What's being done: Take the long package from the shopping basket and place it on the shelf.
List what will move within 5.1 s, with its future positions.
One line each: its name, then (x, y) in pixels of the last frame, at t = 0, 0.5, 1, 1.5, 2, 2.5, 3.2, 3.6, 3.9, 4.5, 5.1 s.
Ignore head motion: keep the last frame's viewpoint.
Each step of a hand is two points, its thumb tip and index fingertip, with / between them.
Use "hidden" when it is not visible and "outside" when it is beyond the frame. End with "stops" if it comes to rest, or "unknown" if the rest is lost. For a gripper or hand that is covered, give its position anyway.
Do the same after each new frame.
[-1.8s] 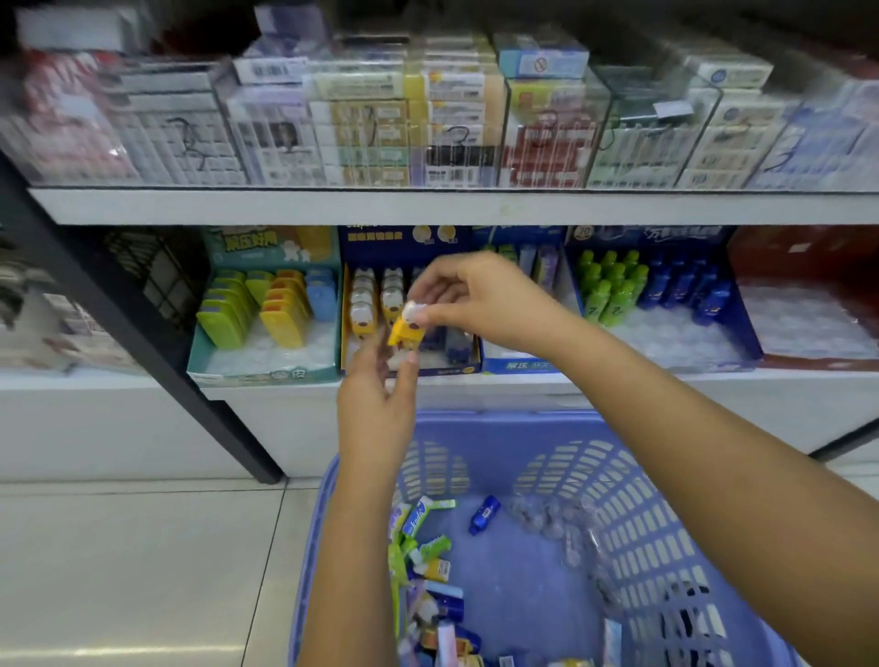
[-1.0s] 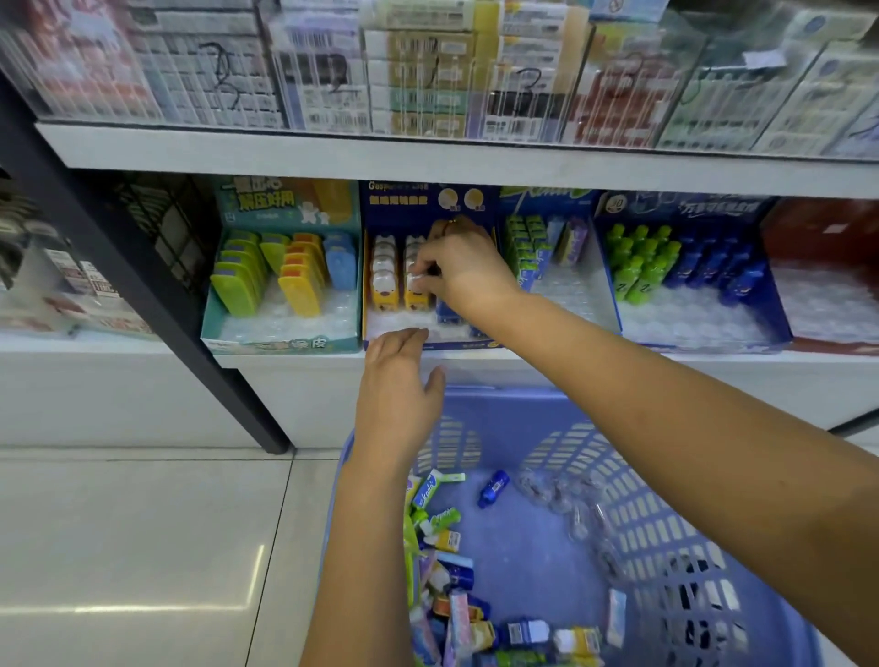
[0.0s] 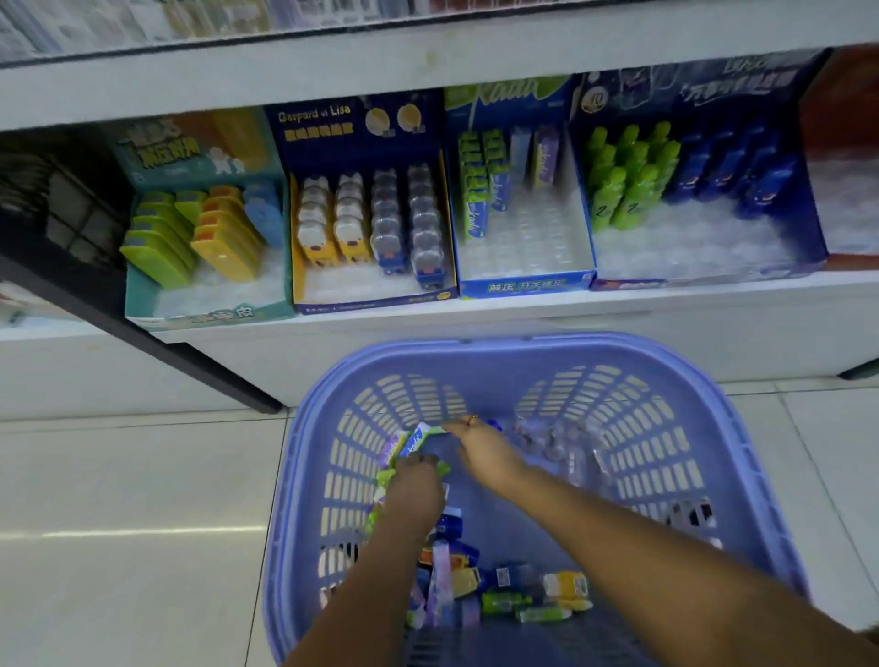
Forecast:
long green and blue package: hidden hidden (443, 435) (405, 332) (505, 191) (499, 206) hidden hidden hidden hidden hidden
long green and blue package: hidden hidden (413, 415) (337, 348) (412, 332) (464, 281) (507, 208) (503, 213) stops
left hand: (429, 478)/(431, 458) (433, 471)/(418, 474) (447, 417)/(415, 438) (389, 332)/(392, 352) (418, 312)/(438, 312) (465, 291)/(465, 271) (526, 311)/(512, 247) (526, 312)/(511, 247) (522, 308)/(524, 265) (514, 588)/(514, 576) (534, 613)/(537, 592)
right hand: (468, 448)/(441, 421) (469, 438)/(462, 429) (457, 430)/(451, 417) (400, 310)/(405, 294) (509, 175)/(513, 160) (508, 187)/(508, 170) (511, 196)/(514, 180) (506, 209)/(506, 193) (520, 214)/(508, 186) (582, 561)/(571, 531) (563, 564)/(562, 555)

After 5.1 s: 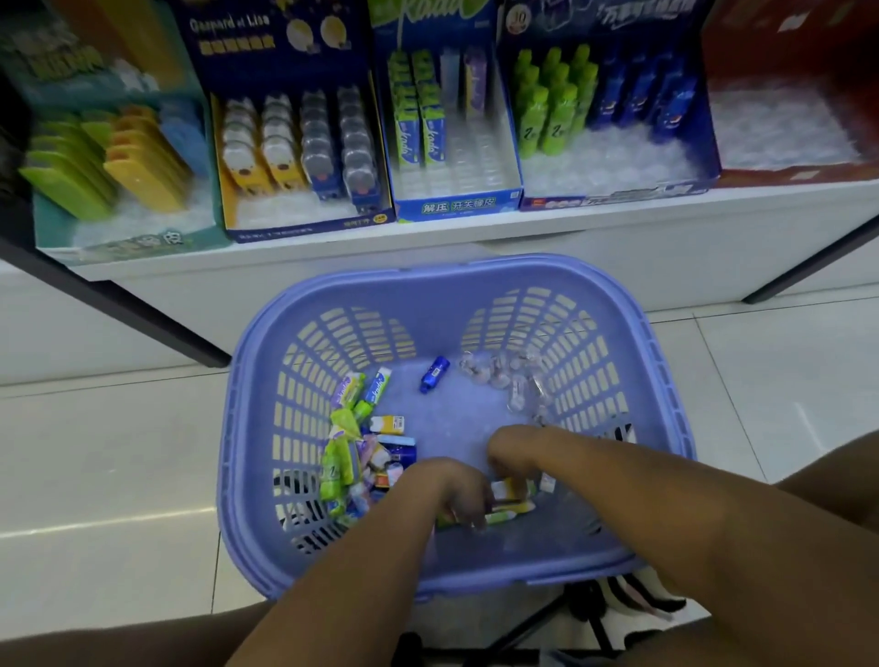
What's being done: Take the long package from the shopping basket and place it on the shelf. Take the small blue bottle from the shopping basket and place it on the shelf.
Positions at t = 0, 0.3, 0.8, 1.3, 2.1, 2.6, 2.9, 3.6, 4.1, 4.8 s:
small yellow bottle with white cap: (511, 488) (510, 445) (502, 363) (390, 222) (285, 183) stops
long green and blue package: hidden hidden (478, 399) (349, 255) (239, 270) (286, 234) (388, 124) (409, 145) stops
left hand: (483, 519)/(488, 504) (487, 518)/(488, 509) (477, 395)/(493, 398) (376, 228)/(396, 238) (214, 245)/(258, 247) (254, 218)/(305, 214) (377, 185)/(389, 176) (440, 238)/(425, 175) (406, 284)/(417, 277) (396, 440)/(393, 440)
right hand: (509, 476)/(509, 471) (521, 456)/(530, 443) (511, 378)/(489, 355) (398, 224)/(382, 192) (281, 175)/(272, 154) (310, 257)/(271, 205) (392, 134)/(399, 104) (411, 142)/(410, 129) (413, 236)/(421, 229) (446, 378)/(439, 371)

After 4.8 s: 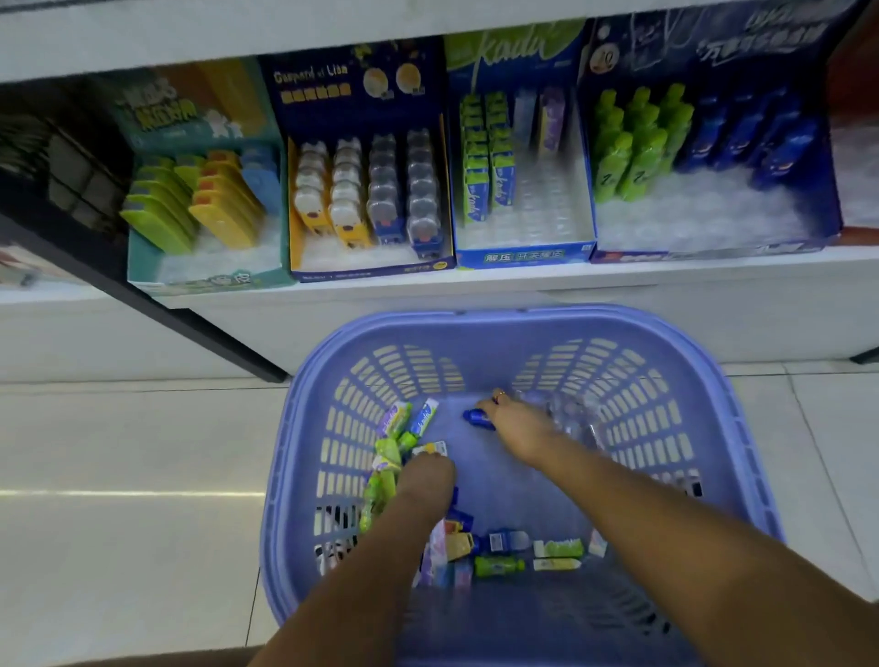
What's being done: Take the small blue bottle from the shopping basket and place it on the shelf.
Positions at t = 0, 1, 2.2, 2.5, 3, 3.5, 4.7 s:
small blue bottle: (481, 418) (527, 309) (750, 155) stops
small blue bottle: hidden (478, 362) (608, 278) (646, 262) (723, 165) (745, 140) (712, 162)
left hand: (438, 478)/(435, 475) (519, 321)/(520, 337) (608, 251)/(653, 249) (652, 241)/(670, 234) (688, 161)/(720, 176) (702, 267)/(696, 222) (498, 520)/(502, 514)
right hand: (494, 417)/(487, 407) (525, 339)/(497, 311) (754, 153)/(755, 121) (749, 167)/(759, 121) (737, 153)/(745, 109) (744, 141)/(751, 108) (556, 502)/(545, 474)

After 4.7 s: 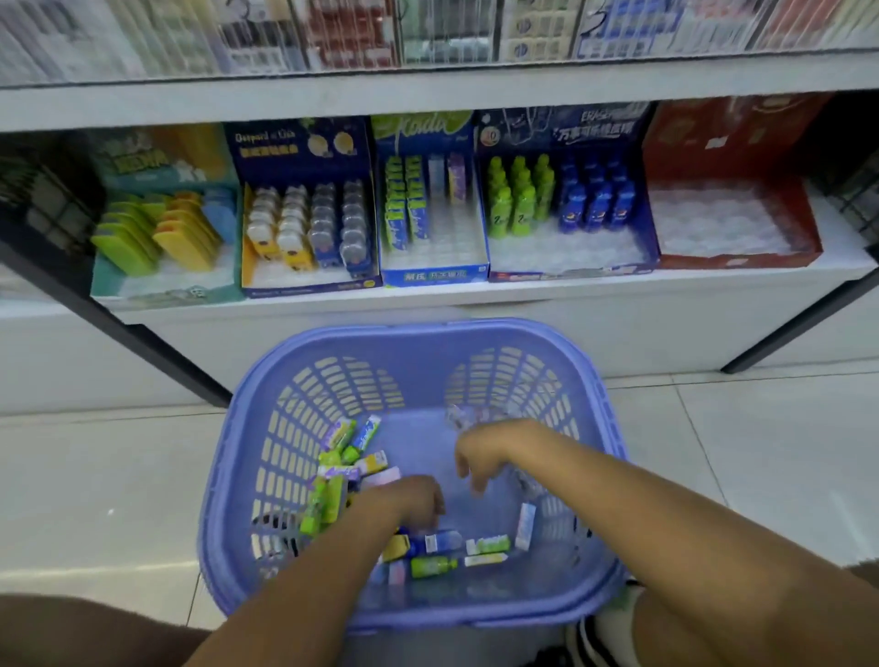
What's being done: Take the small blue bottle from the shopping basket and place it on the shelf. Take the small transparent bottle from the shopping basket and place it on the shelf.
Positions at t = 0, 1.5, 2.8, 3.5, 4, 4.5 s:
long green and blue package: (488, 545) (384, 344) (412, 219) (418, 233) stops
small blue bottle with transparent cap: (438, 542) (340, 336) (350, 299) (377, 279) (386, 273) (313, 234)
left hand: (429, 517)/(434, 514) (337, 330)/(351, 339) (349, 299)/(359, 291) (369, 288)/(377, 278) (358, 273)/(399, 279) (316, 308)/(298, 270)
right hand: (476, 491)/(470, 472) (389, 332)/(368, 343) (415, 214)/(416, 200) (417, 231)/(418, 219) (395, 278)/(388, 249) (314, 223)/(315, 207)

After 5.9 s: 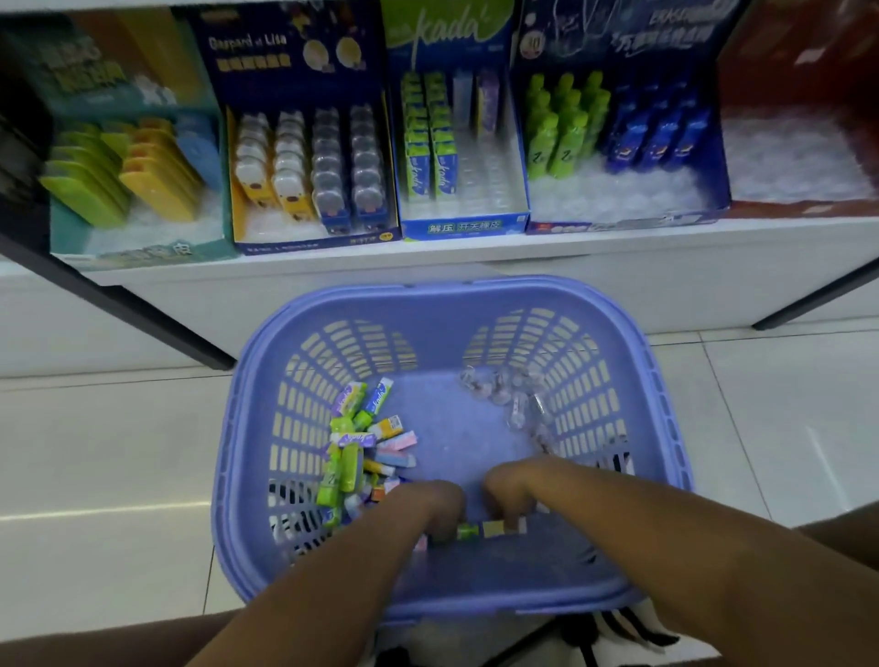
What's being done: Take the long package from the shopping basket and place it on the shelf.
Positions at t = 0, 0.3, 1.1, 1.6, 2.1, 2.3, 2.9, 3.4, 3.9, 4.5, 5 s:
long purple and yellow package: (504, 527) (513, 510) (438, 299) (504, 99) (494, 107) (489, 119) stops
small green bottle: (464, 531) (457, 536) (403, 355) (402, 309) (413, 278) (420, 270) (466, 241) (608, 121) (594, 147) stops
left hand: (441, 530)/(440, 523) (448, 536)/(446, 522) (446, 337)/(450, 342) (407, 285)/(415, 275) (415, 272)/(427, 262) (415, 267)/(431, 253) (457, 255)/(470, 230) (564, 237)/(568, 180) (559, 252)/(571, 192) (472, 367)/(479, 364) (406, 445)/(409, 421)
right hand: (503, 522)/(499, 508) (518, 503)/(520, 502) (423, 265)/(428, 302) (518, 95)/(522, 82) (499, 94)/(503, 86) (495, 103)/(499, 96) (474, 220)/(464, 206) (611, 108)/(622, 81) (602, 132)/(594, 109) (535, 323)/(527, 297) (565, 478)/(546, 466)

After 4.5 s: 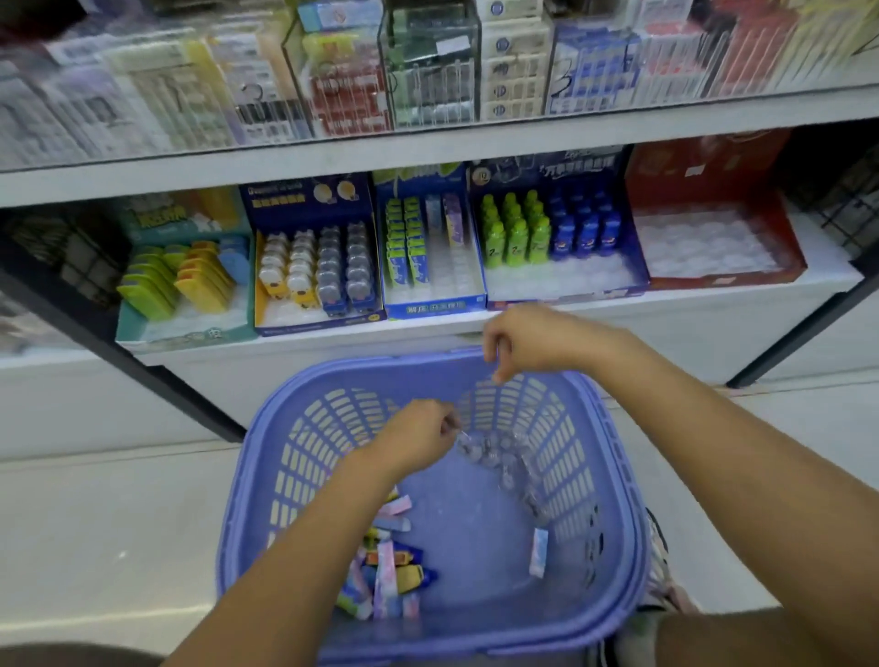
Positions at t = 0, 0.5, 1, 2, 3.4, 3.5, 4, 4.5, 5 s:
long light blue and pink package: (538, 551) (538, 551) (505, 543) (432, 212) hidden hidden (428, 209) hidden hidden
long light blue and pink package: (391, 523) hidden hidden (353, 336) (392, 288) (391, 277) (439, 205) (435, 220) (437, 230)
left hand: (449, 426)/(457, 424) (399, 509)/(403, 486) (405, 499)/(412, 490) (348, 298)/(371, 339) (396, 298)/(412, 290) (394, 288)/(408, 282) (449, 324)/(434, 280) stops
right hand: (495, 382)/(488, 361) (551, 537)/(535, 528) (520, 538)/(520, 527) (445, 205)/(445, 195) (419, 208)/(428, 210) (390, 241)/(396, 244) (448, 189)/(450, 186) (442, 199)/(437, 196) (439, 213)/(436, 213)

